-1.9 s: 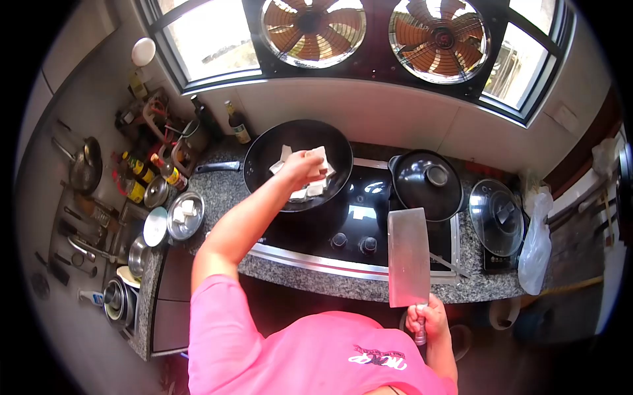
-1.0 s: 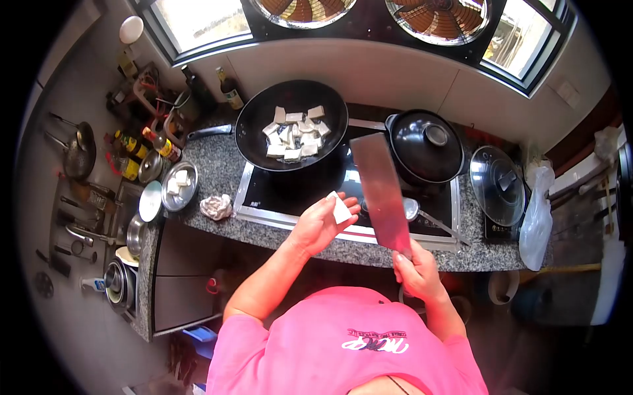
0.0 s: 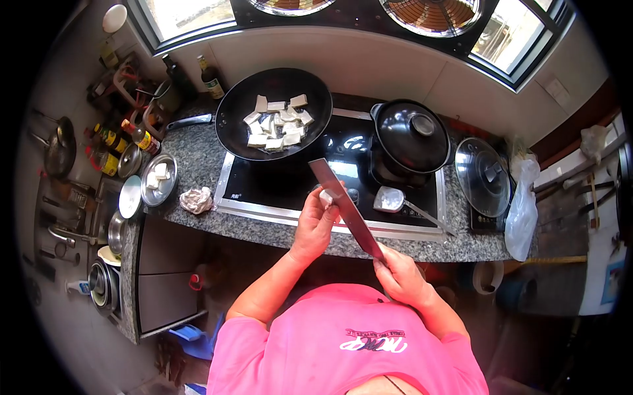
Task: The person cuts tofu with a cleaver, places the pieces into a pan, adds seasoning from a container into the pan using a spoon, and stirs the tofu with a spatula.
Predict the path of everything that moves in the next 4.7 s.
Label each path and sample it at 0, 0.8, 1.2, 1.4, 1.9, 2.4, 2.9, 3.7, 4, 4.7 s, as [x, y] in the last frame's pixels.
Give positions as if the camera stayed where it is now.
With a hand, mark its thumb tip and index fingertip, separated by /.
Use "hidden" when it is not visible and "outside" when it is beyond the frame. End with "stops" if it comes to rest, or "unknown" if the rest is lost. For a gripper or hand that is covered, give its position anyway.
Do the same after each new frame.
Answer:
steel cleaver: [346, 209] [356, 218] [367, 206] [374, 206] [399, 219] [362, 210] [386, 211] [304, 224] [270, 247] [263, 265]
white tofu piece: [326, 197] [327, 229] [316, 228] [304, 179] [290, 98] [239, 134] [238, 127] stops
left hand: [336, 206]/[332, 184] [329, 218]/[345, 213] [316, 222]/[325, 218] [300, 175]/[306, 171] [302, 102]/[298, 104] [238, 130]/[243, 123] [227, 103]/[228, 99] [187, 232]/[187, 230] [160, 186]/[159, 182] [186, 160]/[186, 158]
right hand: [379, 263]/[371, 240] [388, 266]/[381, 263] [394, 257]/[388, 252] [396, 258]/[391, 252] [410, 270]/[405, 261] [380, 262]/[374, 255] [396, 265]/[390, 255] [331, 274]/[327, 272] [280, 298]/[279, 298] [255, 317]/[255, 313]

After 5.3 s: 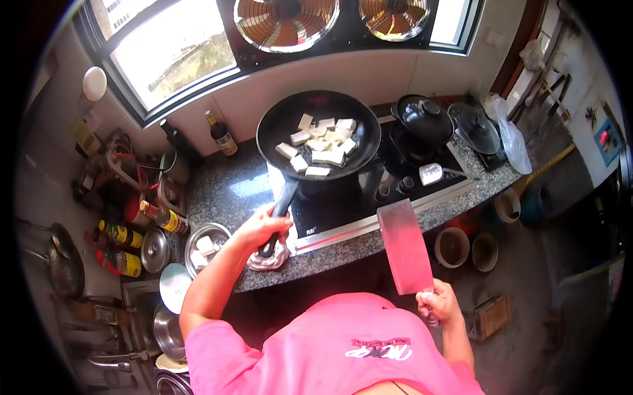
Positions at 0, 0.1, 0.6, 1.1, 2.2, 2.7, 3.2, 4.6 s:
steel cleaver: [405, 248] [408, 250] [415, 248] [420, 251] [421, 244] [411, 237] [395, 235] [370, 245]
left hand: [291, 220]/[286, 218] [291, 222]/[286, 221] [305, 226]/[302, 223] [309, 224]/[305, 220] [268, 224]/[265, 218] [251, 196]/[246, 185] [229, 209]/[225, 186] [209, 246]/[203, 243]
right hand: [423, 296]/[420, 294] [426, 297]/[422, 294] [431, 298]/[428, 295] [436, 298]/[432, 295] [434, 289]/[429, 285] [427, 283]/[422, 278] [416, 278]/[410, 271] [396, 287]/[392, 283]

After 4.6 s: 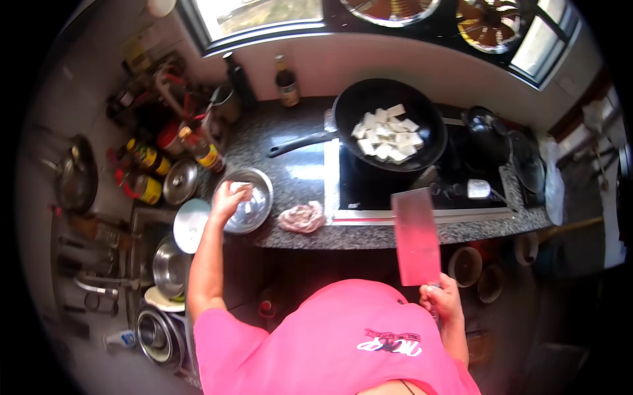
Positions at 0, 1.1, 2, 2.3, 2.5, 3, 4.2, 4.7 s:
steel cleaver: [416, 239] [376, 243] [407, 246] [428, 244] [433, 242] [470, 238] [430, 220] [431, 223]
white tofu block: [238, 188] [374, 242] [430, 238] [418, 248] [418, 250] [427, 170] [425, 220] [437, 220]
left hand: [244, 192]/[237, 187] [366, 246]/[357, 223] [403, 241]/[396, 222] [415, 257]/[409, 227] [414, 259]/[415, 232] [410, 179]/[404, 166] [422, 227]/[418, 211] [430, 225]/[425, 209]
right hand: [427, 288]/[424, 283] [423, 279]/[414, 259] [449, 275]/[444, 256] [462, 275]/[451, 265] [464, 277]/[462, 281] [480, 283]/[477, 280] [458, 268]/[457, 245] [463, 270]/[462, 249]

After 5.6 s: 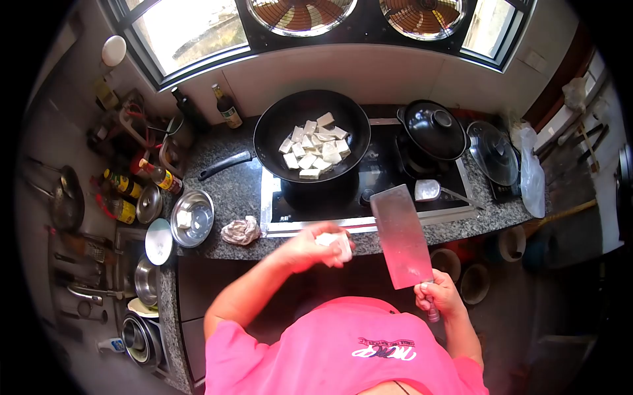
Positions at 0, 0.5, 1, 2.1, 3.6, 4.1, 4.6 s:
steel cleaver: [402, 238] [391, 241] [368, 197] [375, 222] [368, 201] [370, 214] [384, 226]
white tofu block: [334, 245] [285, 127] [324, 208] [361, 223] [348, 213] [356, 212] [357, 240]
left hand: [339, 250]/[346, 233] [282, 125]/[285, 127] [323, 202]/[333, 198] [369, 226]/[372, 210] [357, 223]/[358, 203] [363, 221]/[366, 201] [352, 231]/[375, 219]
right hand: [423, 286]/[419, 283] [390, 292]/[387, 286] [374, 260]/[368, 247] [397, 268]/[390, 251] [392, 263]/[385, 241] [394, 270]/[389, 247] [402, 278]/[398, 277]

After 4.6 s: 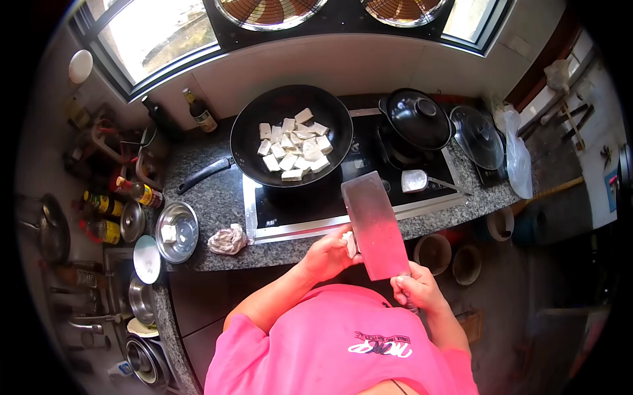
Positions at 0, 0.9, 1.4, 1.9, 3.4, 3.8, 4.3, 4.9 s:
steel cleaver: [376, 227] [393, 225] [396, 245] [401, 237] [195, 243] [176, 243] [181, 243] [176, 245]
white tofu block: [349, 244] [274, 154] [321, 109] [307, 110] hidden hidden hidden hidden
white tofu block: [169, 233] [169, 233] [169, 233] hidden [149, 229] [163, 237] [155, 238] [158, 240]
left hand: [344, 238]/[366, 222] [271, 162]/[275, 156] [326, 110]/[328, 104] [243, 83]/[243, 77] [152, 229]/[149, 221] [165, 238]/[164, 231] [151, 238]/[158, 230] [151, 240]/[158, 233]
right hand: [399, 279]/[395, 278] [405, 279]/[399, 270] [393, 296]/[390, 288] [401, 290]/[398, 281] [220, 293]/[214, 287] [201, 286]/[196, 282] [206, 285]/[199, 277] [206, 287]/[192, 269]

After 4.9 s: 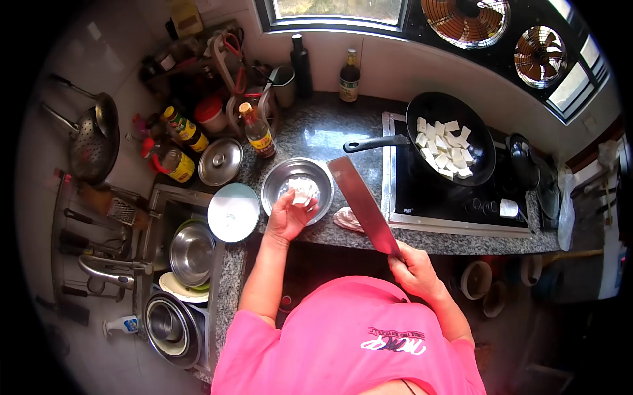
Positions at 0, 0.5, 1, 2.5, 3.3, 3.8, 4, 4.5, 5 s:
steel cleaver: [363, 206] [321, 210] [336, 211] [516, 250] [534, 229] [519, 221] [517, 219] [517, 224] [516, 227]
white tofu block: [301, 195] [322, 203] [338, 202] [492, 170] [509, 213] [500, 230] [501, 227] [506, 225] [511, 231]
left hand: [291, 191]/[304, 186] [321, 209]/[323, 191] [341, 211]/[340, 191] [496, 167]/[486, 164] [518, 214]/[511, 203] [511, 234]/[506, 223] [513, 233]/[509, 218] [515, 232]/[514, 217] [521, 238]/[520, 222]
right hand: [395, 261]/[385, 238] [377, 259]/[366, 233] [388, 259]/[379, 233] [517, 290]/[514, 286] [532, 270]/[528, 265] [525, 266]/[529, 248] [524, 268]/[529, 249] [523, 270]/[529, 251] [522, 272]/[527, 254]

